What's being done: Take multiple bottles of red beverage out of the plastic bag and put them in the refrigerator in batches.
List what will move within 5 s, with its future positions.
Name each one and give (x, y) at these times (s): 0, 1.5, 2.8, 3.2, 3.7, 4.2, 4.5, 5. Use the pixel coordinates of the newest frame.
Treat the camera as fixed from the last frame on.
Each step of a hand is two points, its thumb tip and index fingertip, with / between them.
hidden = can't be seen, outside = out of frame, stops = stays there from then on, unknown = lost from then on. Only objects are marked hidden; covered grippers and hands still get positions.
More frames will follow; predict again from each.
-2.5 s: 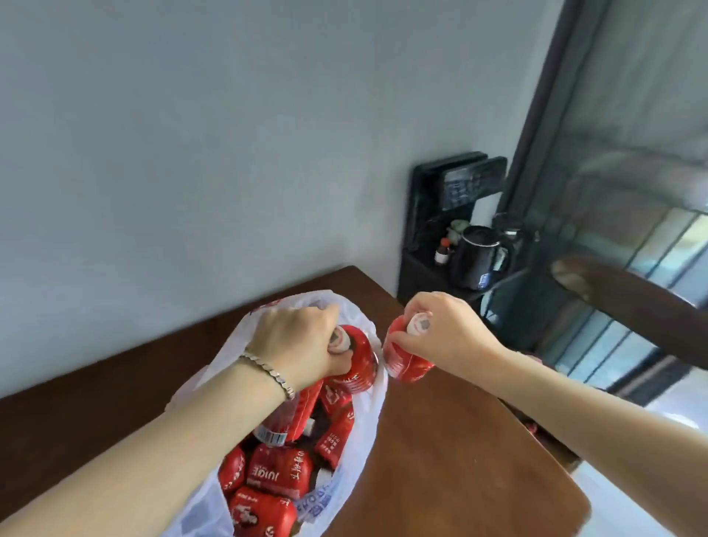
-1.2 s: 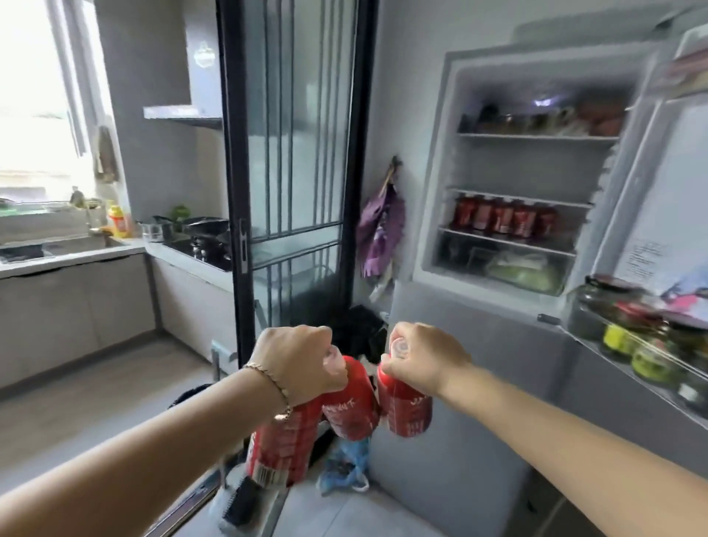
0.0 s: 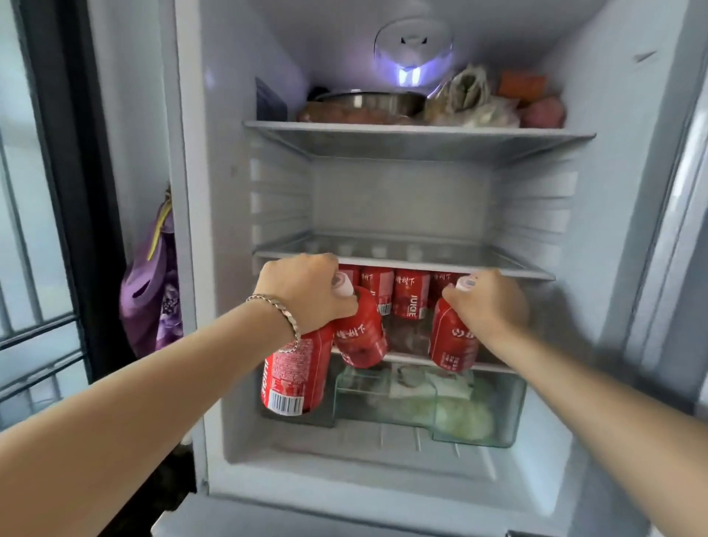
red juice bottle with white cap: (297, 371) (325, 327) (317, 291) (305, 279) (321, 276) (321, 276) hidden hidden
red juice bottle with white cap: (358, 328) (376, 297) (349, 297) (340, 288) (356, 281) (356, 281) hidden hidden
red juice bottle with white cap: (455, 331) (454, 295) (454, 295) (454, 295) (454, 295) (454, 295) hidden hidden
left hand: (355, 287)/(331, 283) (383, 281)/(369, 267) (326, 310)/(297, 280) (310, 297)/(313, 273) (304, 322)/(313, 304) (152, 404)/(144, 412) unknown
right hand: (452, 284)/(467, 300) (351, 318)/(370, 272) (329, 291)/(365, 269) (324, 290)/(362, 280) (345, 309)/(345, 315) (223, 414)/(221, 425) unknown

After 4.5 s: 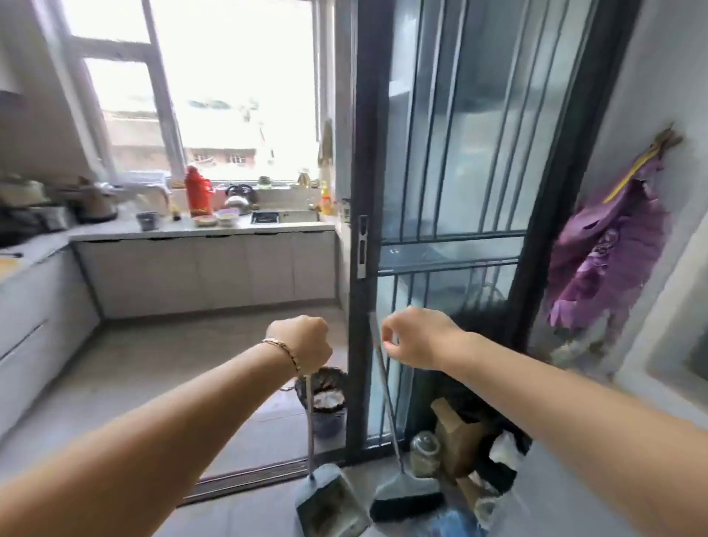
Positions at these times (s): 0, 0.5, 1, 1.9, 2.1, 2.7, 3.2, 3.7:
left hand: (324, 336)/(319, 341) outside unknown
right hand: (387, 335)/(387, 340) outside unknown

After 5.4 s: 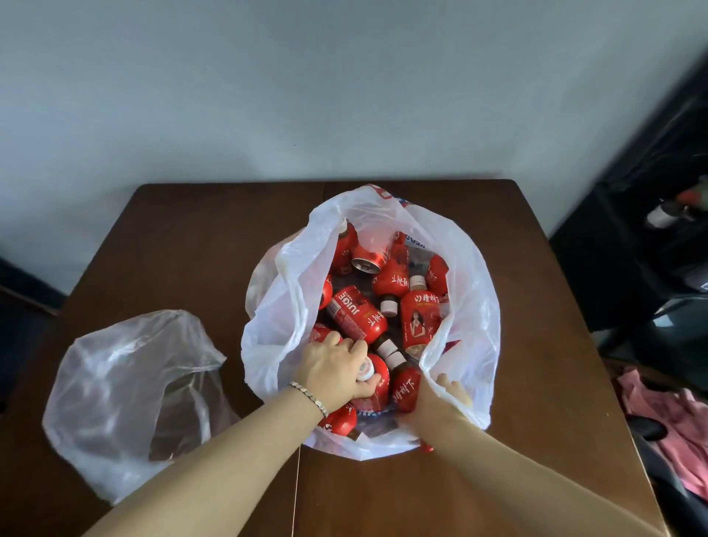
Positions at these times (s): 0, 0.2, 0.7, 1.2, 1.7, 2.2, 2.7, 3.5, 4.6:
red juice bottle with white cap: (319, 337) (314, 336) (302, 402) (561, 511) hidden hidden hidden hidden hidden
red juice bottle with white cap: (372, 383) (365, 378) (385, 347) outside hidden hidden hidden hidden hidden
red juice bottle with white cap: (407, 387) (411, 408) (457, 360) outside hidden hidden hidden hidden hidden
left hand: (381, 369)/(358, 347) (367, 388)/(343, 366) (408, 317)/(363, 302) outside unknown
right hand: (403, 402)/(414, 357) (379, 420)/(395, 367) (415, 378)/(443, 298) outside unknown

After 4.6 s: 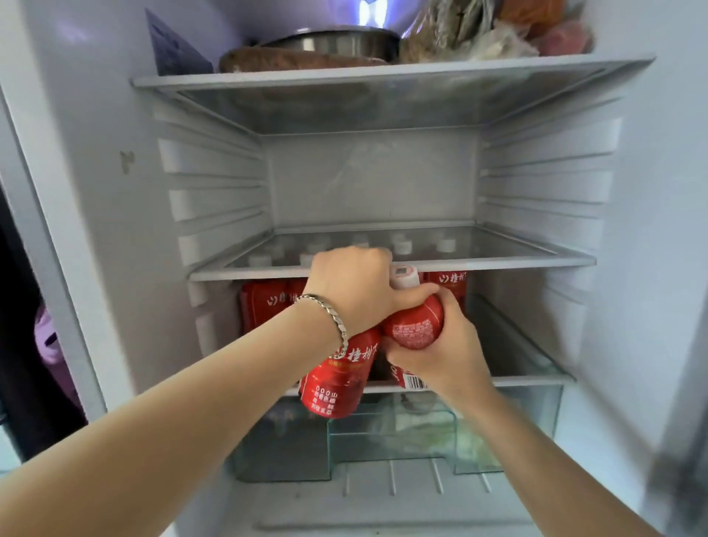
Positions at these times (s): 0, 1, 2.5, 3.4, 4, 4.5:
red juice bottle with white cap: (338, 371) (412, 347) (411, 309) (517, 342) hidden hidden
red juice bottle with white cap: (413, 330) (470, 333) (462, 311) hidden hidden hidden
red juice bottle with white cap: hidden (366, 301) (358, 308) (461, 336) hidden hidden
left hand: (440, 273)/(384, 279) (430, 287)/(413, 288) (368, 341)/(389, 288) outside unknown
right hand: (374, 348)/(408, 287) (436, 330)/(479, 287) (378, 363)/(376, 338) outside unknown

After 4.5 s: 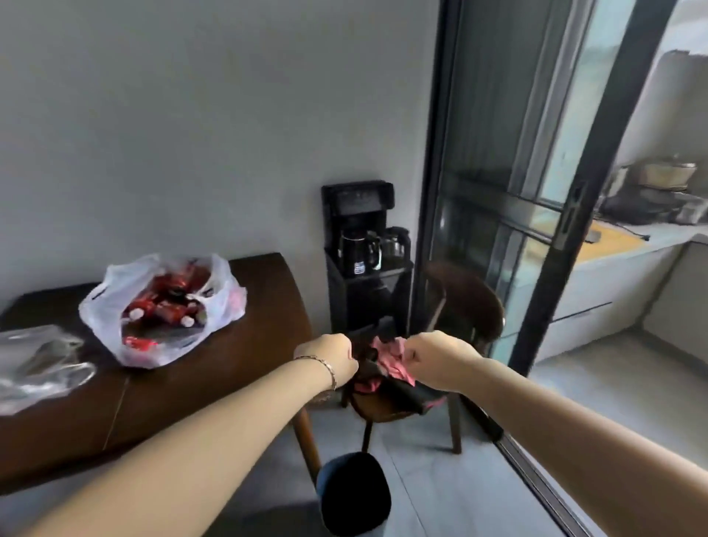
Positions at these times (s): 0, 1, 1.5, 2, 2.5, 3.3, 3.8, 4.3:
red juice bottle with white cap: (139, 344) (139, 344) (119, 367) (95, 350) hidden hidden (113, 339) (107, 290)
red juice bottle with white cap: (174, 313) (174, 313) (174, 313) (157, 329) (158, 331) (164, 335) (154, 328) (166, 282)
red juice bottle with white cap: hidden (194, 314) (194, 314) (194, 314) (194, 314) (185, 322) (172, 305) (177, 264)
left hand: (352, 355)/(351, 361) (131, 318)/(132, 323) (94, 365)/(120, 343) (132, 333)/(143, 330) (147, 305)/(144, 298) (151, 312)/(144, 310) (141, 294)/(132, 293) (144, 241)/(139, 237)
right hand: (408, 352)/(409, 360) (172, 304)/(168, 307) (143, 313)/(151, 310) (147, 314)/(154, 307) (148, 303)/(145, 303) (155, 303)/(175, 295) (147, 283)/(155, 279) (148, 230)/(159, 230)

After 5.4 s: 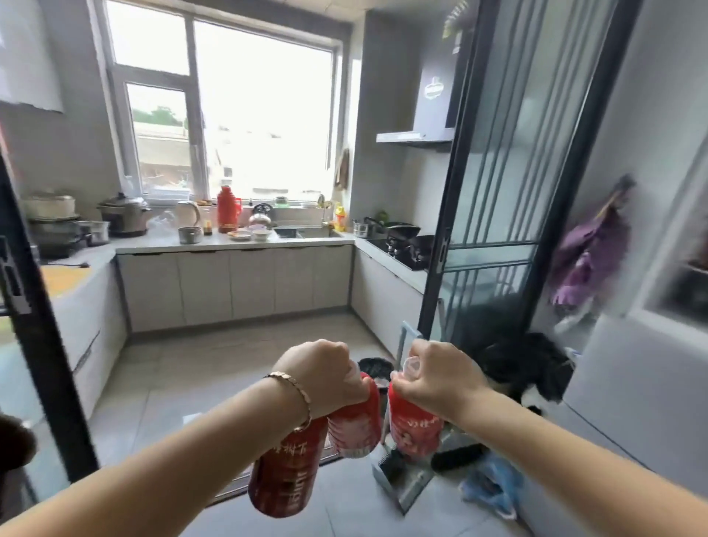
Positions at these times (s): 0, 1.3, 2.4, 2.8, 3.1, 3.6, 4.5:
red juice bottle with white cap: (288, 467) (692, 259) outside outside outside outside outside
red juice bottle with white cap: (354, 419) outside outside outside outside outside outside
red juice bottle with white cap: (415, 419) outside outside outside hidden hidden outside
left hand: (365, 368)/(341, 365) outside outside outside outside outside outside
right hand: (386, 365)/(407, 363) outside outside outside outside outside outside

